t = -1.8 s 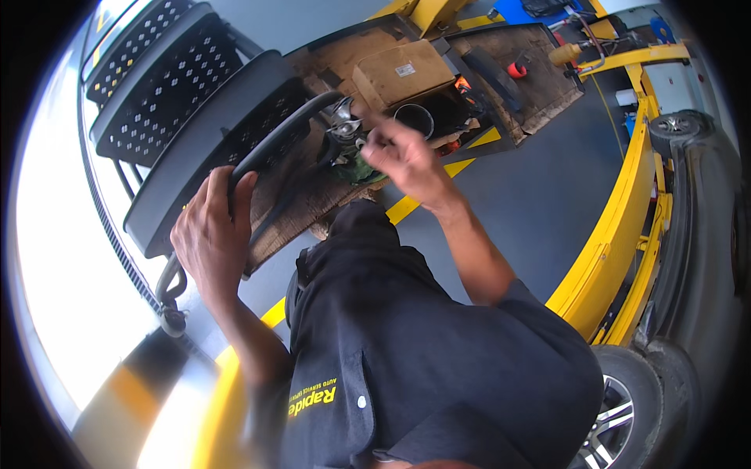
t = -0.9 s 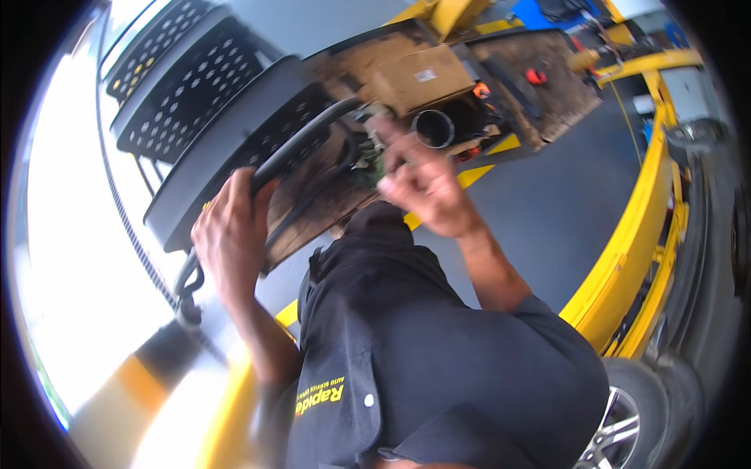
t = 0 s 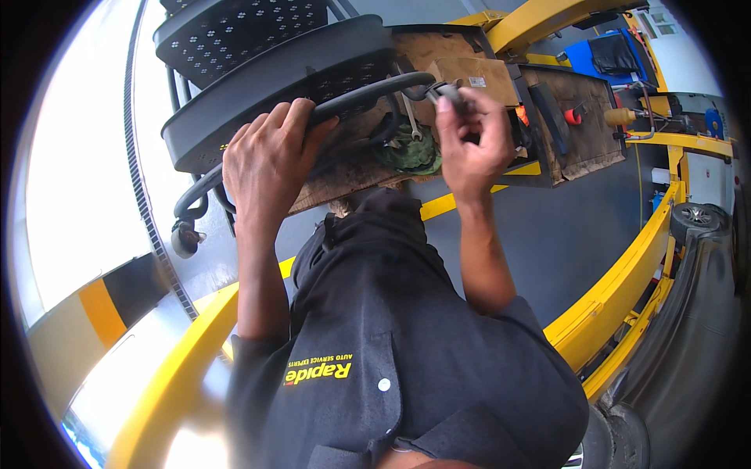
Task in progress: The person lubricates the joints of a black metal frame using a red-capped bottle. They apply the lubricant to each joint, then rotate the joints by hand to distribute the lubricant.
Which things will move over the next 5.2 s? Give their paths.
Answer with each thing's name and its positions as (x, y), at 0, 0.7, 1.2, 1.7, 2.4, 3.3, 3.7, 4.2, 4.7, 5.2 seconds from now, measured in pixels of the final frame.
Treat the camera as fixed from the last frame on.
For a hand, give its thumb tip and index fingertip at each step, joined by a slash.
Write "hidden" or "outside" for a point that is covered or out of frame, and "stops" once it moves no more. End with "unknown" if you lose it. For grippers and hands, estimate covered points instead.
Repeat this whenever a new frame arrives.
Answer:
black metal tiered cart with caster wheels: (264, 73) (260, 74) (232, 51) (227, 54) (265, 61) (265, 67) (262, 84) (258, 84) (245, 108) (221, 121)
left hand: (329, 123)/(303, 117) (324, 128)/(301, 124) (313, 132)/(309, 123) (318, 128)/(314, 118) (324, 125)/(304, 117) (324, 123)/(302, 115) (329, 123)/(307, 112) (323, 121)/(303, 108) (308, 141)/(269, 109) (320, 151)/(288, 107)
right hand: (440, 102)/(464, 88) (446, 127)/(447, 93) (458, 120)/(465, 91) (429, 157)/(425, 121) (438, 148)/(441, 108) (435, 138)/(457, 109) (428, 148)/(446, 105) (429, 165)/(428, 156) (276, 264)/(228, 252) (226, 238)/(182, 242)

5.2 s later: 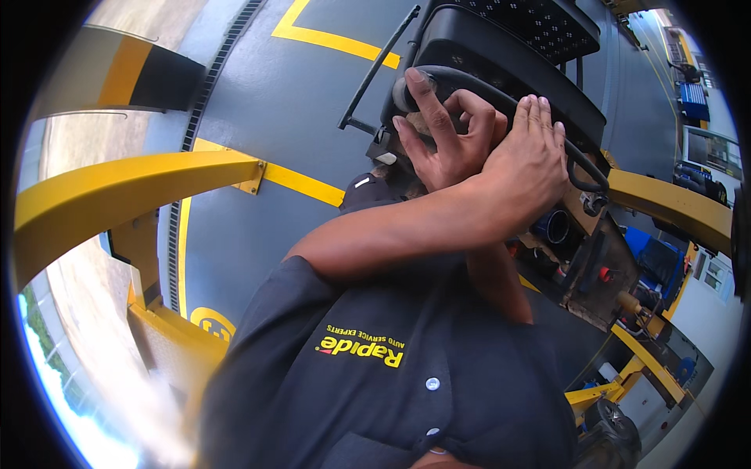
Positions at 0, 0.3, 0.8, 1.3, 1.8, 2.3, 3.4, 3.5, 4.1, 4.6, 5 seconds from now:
black metal tiered cart with caster wheels: (507, 61) (499, 67) (489, 85) (513, 102) (547, 125) (549, 108) (572, 125) (575, 124) (539, 89) (578, 54) (477, 99)
left hand: (542, 157)/(556, 116) (535, 166)/(551, 123) (537, 177)/(561, 131) (537, 147)/(546, 127) (541, 133)/(537, 105) (510, 151)/(509, 130) (547, 138)/(552, 114) (552, 136)/(556, 109) (596, 103)/(591, 69) unknown
right hand: (409, 120)/(408, 81) (429, 136)/(448, 119) (376, 167)/(387, 130) (478, 180)/(491, 170) (503, 208)/(505, 201) (555, 226)/(557, 219) (589, 225)/(587, 227) (591, 223)/(585, 220) (478, 201)/(484, 164) (548, 149)/(528, 125) (628, 120)/(608, 102)

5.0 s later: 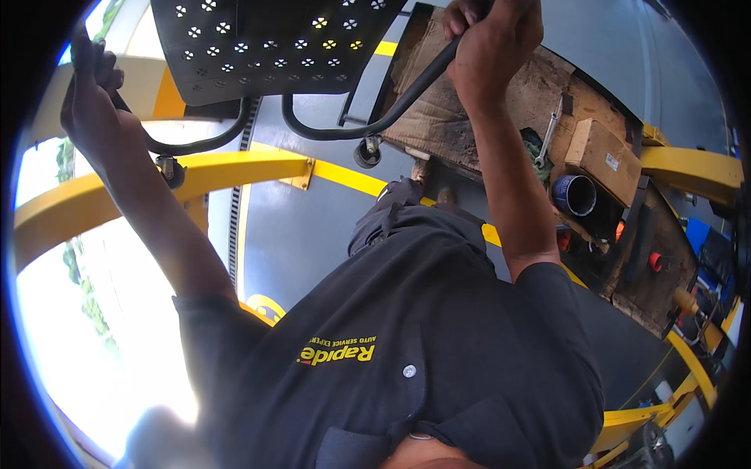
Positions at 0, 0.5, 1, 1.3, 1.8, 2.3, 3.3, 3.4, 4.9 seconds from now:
black metal tiered cart with caster wheels: (270, 41) (262, 202) (336, 216) (363, 217) (394, 226) (436, 230) (449, 219) (430, 217) (387, 270)
right hand: outside (295, 77)/(293, 99) (360, 169)/(353, 149) (415, 210)/(425, 180) (459, 238)/(479, 213) (494, 238)/(513, 216) (509, 278)/(515, 275) (518, 281)/(521, 276) (670, 314)/(666, 321)

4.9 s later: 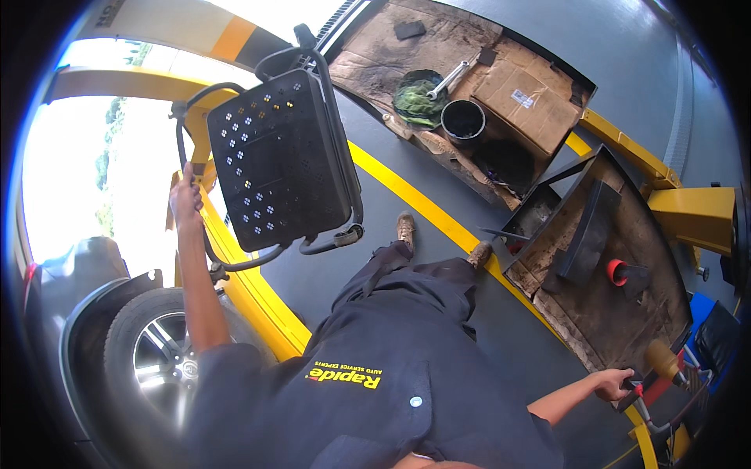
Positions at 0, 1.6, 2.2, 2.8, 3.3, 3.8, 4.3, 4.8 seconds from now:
black metal tiered cart with caster wheels: (282, 158) (330, 26) (330, 29) (341, 35) (337, 34) (288, 19) (291, 34) (284, 40)
black lubricant bottle with red cap: (629, 395) (400, 89) (308, 96) (314, 55) (315, 43) (298, 27) (287, 31) (284, 33)
left hand: (192, 167)/(198, 181) outside/(291, 1) outside/(304, 6) (305, 7)/(311, 16) (296, 4)/(301, 9) (283, 42)/(290, 36) (292, 55)/(294, 45) (295, 56)/(297, 46)
right hand: (637, 369)/(629, 380) (419, 115)/(433, 126) (324, 116)/(333, 125) (339, 74)/(351, 80) (339, 63)/(350, 68) (318, 49)/(330, 45) (314, 57)/(316, 40) (317, 54)/(314, 39)

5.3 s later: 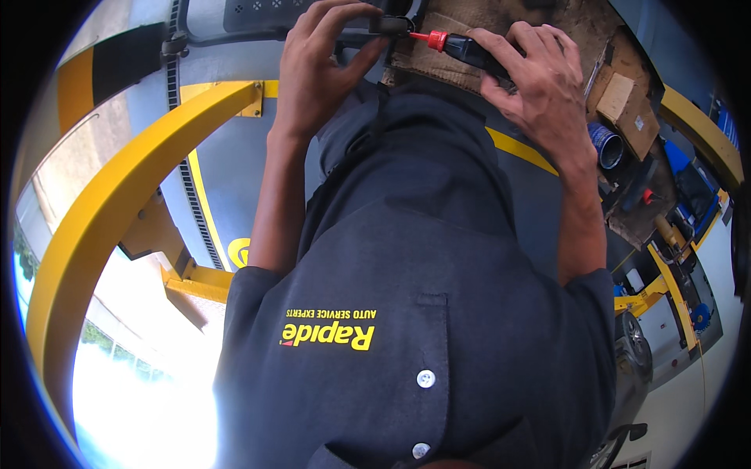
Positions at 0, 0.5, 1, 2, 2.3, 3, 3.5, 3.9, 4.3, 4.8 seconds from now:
black metal tiered cart with caster wheels: (276, 14) (283, 13) (292, 8) outside outside outside outside outside outside outside
black lubricant bottle with red cap: (472, 53) (478, 59) (479, 45) (533, 59) stops
left hand: (372, 42)/(372, 10) (381, 41)/(372, 13) (377, 40)/(365, 16) outside (351, 1)/outside (323, 39)/(331, 23) (335, 36)/(343, 22) stops
right hand: (493, 70)/(474, 30) (491, 68)/(475, 29) (491, 56)/(476, 14) (517, 61)/(539, 55) (528, 84)/(546, 78) (443, 75)/(419, 42) (426, 66)/(408, 32) (439, 72)/(419, 35) (432, 68)/(426, 24) (436, 73)/(430, 39)

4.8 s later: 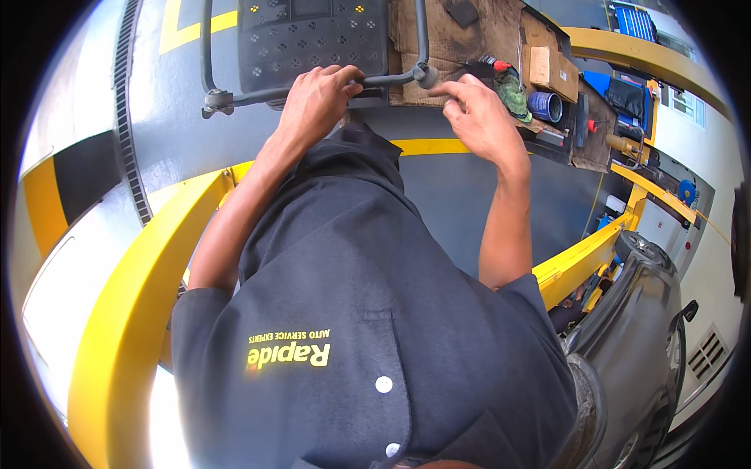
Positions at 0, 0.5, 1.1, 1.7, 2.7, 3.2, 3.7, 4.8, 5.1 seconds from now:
black metal tiered cart with caster wheels: (312, 41) (314, 34) (313, 32) (311, 4) (308, 7) (322, 8) (320, 17) (320, 19) hidden
right hand: (452, 98)/(435, 74) (453, 95)/(435, 70) (447, 96)/(430, 73) (437, 103)/(421, 82) (445, 83)/(431, 71) (453, 85)/(436, 75) (451, 83)/(426, 73) (458, 96)/(433, 76) (461, 89)/(438, 66)

